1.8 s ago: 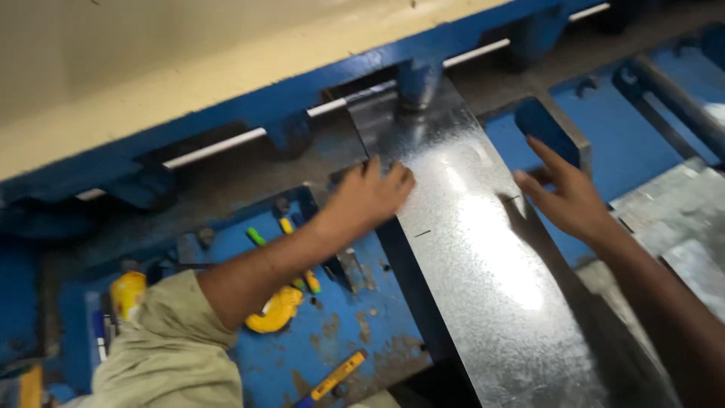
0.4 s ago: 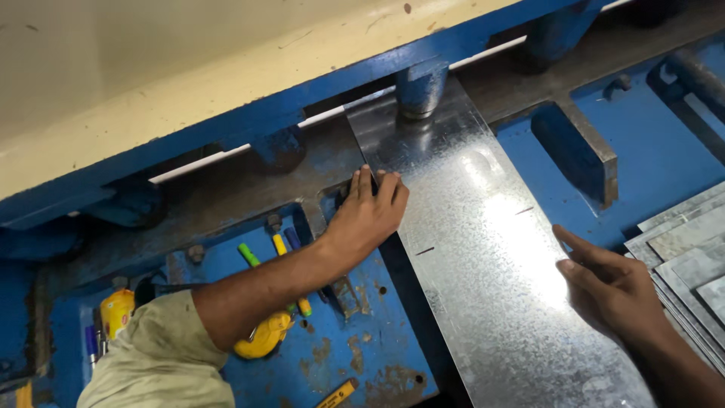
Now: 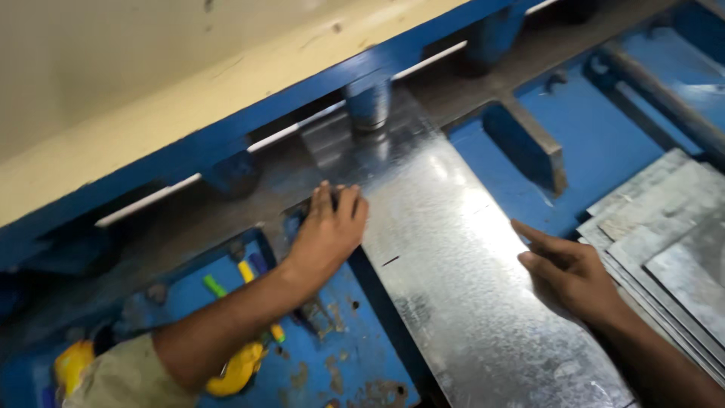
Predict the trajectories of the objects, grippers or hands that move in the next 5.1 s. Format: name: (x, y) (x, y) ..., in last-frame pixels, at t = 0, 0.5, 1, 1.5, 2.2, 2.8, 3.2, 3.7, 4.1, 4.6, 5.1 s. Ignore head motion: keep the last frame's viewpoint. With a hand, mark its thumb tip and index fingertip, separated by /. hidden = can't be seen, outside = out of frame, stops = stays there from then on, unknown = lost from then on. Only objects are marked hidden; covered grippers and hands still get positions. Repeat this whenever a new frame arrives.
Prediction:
short galvanized metal sheet with pen marks: (447, 261) (448, 258) (446, 259) (449, 261) (449, 260) (449, 255) (465, 264) (458, 266) (453, 264) (454, 266) (446, 261)
right hand: (525, 257)/(514, 229) (525, 256)/(513, 225) (524, 256)/(514, 228) (526, 259)/(515, 229) (525, 256)/(514, 226) (528, 257)/(519, 228) (534, 248)/(519, 218) (531, 256)/(519, 226) (522, 255)/(510, 225) (529, 255)/(515, 225) (517, 249)/(519, 199)

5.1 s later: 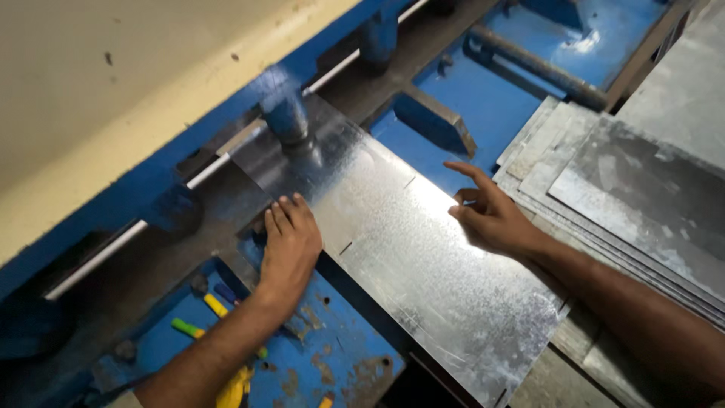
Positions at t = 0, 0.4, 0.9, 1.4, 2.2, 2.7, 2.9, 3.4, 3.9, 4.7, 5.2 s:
short galvanized metal sheet with pen marks: (397, 238) (362, 202) (364, 198) (363, 208) (348, 199) (363, 182) (348, 191) (376, 195) (376, 203) (398, 235) (351, 193)
left hand: (297, 223)/(293, 195) (312, 234)/(322, 190) (345, 253)/(354, 228) (335, 261)/(344, 236) (336, 230)/(341, 215) unknown
right hand: (453, 213)/(446, 169) (405, 140)/(408, 101) (496, 204)/(493, 166) (485, 213)/(480, 182) (454, 278)/(439, 200) (442, 247)/(438, 187) (441, 248)/(435, 194) (480, 234)/(472, 184) (506, 261)/(498, 208) (539, 316)/(544, 255) (470, 227)/(462, 178)

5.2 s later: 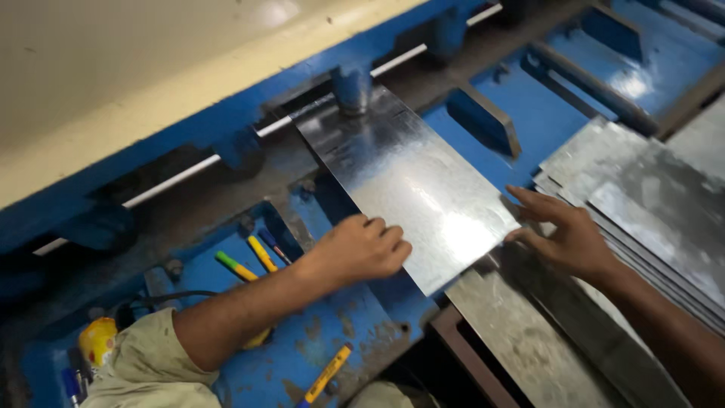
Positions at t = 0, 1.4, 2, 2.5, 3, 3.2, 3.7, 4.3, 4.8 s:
short galvanized metal sheet with pen marks: (402, 187) (380, 163) (382, 161) (378, 158) (376, 162) (373, 158) (374, 148) stops
left hand: (389, 248)/(386, 248) (333, 194)/(328, 172) (336, 194)/(331, 169) (329, 193)/(327, 166) (328, 193)/(326, 166) (331, 196)/(328, 168) (325, 191)/(324, 162) (334, 204)/(336, 175) (335, 203)/(337, 176)
right hand: (514, 239)/(511, 190) (461, 194)/(462, 164) (461, 195)/(464, 163) (452, 194)/(455, 163) (450, 193)/(453, 162) (456, 191)/(459, 158) stops

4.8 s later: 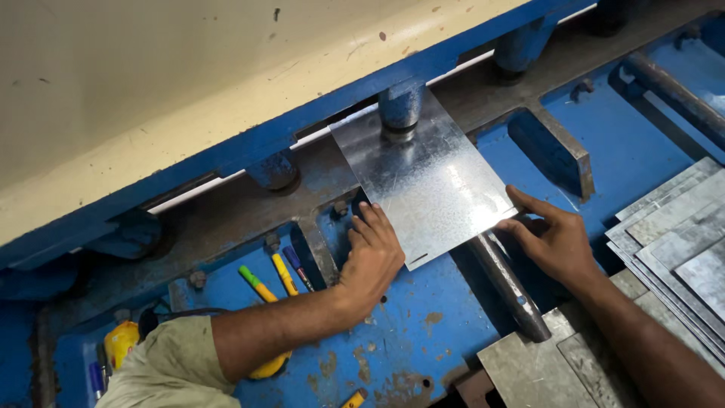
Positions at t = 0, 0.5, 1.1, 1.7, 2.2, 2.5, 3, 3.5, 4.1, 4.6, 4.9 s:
short galvanized metal sheet with pen marks: (419, 176) (424, 178) (415, 173) (456, 165) (482, 208) (487, 208) (479, 200) (432, 187) (424, 182) (414, 184) (412, 186)
left hand: (370, 232)/(373, 204) (371, 232)/(371, 205) (417, 280)/(371, 202) (382, 227)/(372, 198) (398, 271)/(418, 243) (409, 271)/(434, 248) (405, 245)/(426, 207) (412, 247)/(429, 221) (380, 231)/(385, 200) (379, 232)/(371, 194) (377, 234)/(369, 196)
right hand: (503, 226)/(510, 188) (501, 227)/(508, 191) (506, 215)/(502, 207) (503, 182)/(491, 193) (556, 250)/(575, 199) (555, 232)/(584, 194) (553, 215)/(582, 174) (514, 245)/(515, 174) (489, 240)/(494, 183) (477, 236)/(489, 184) (477, 234)/(487, 185)

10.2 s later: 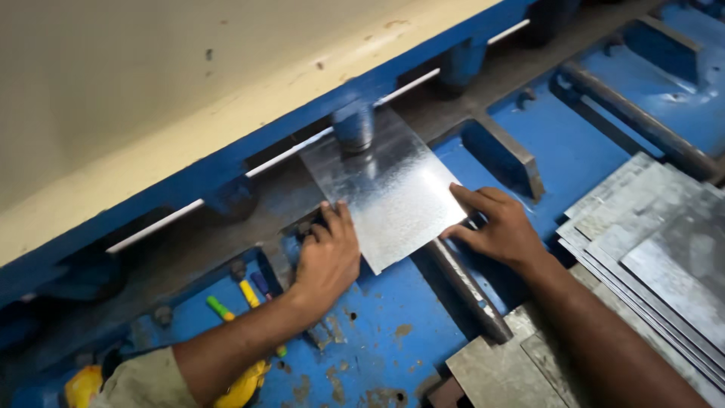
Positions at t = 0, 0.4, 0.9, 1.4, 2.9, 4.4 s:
left hand: (341, 239)/(336, 202) (343, 240)/(337, 202) (336, 232)/(339, 202) (336, 231)/(341, 201) (371, 235)/(374, 241) outside
right hand: (444, 237)/(452, 186) (446, 237)/(456, 186) (448, 237)/(456, 185) (447, 237)/(457, 186) (601, 407)/(590, 364) outside

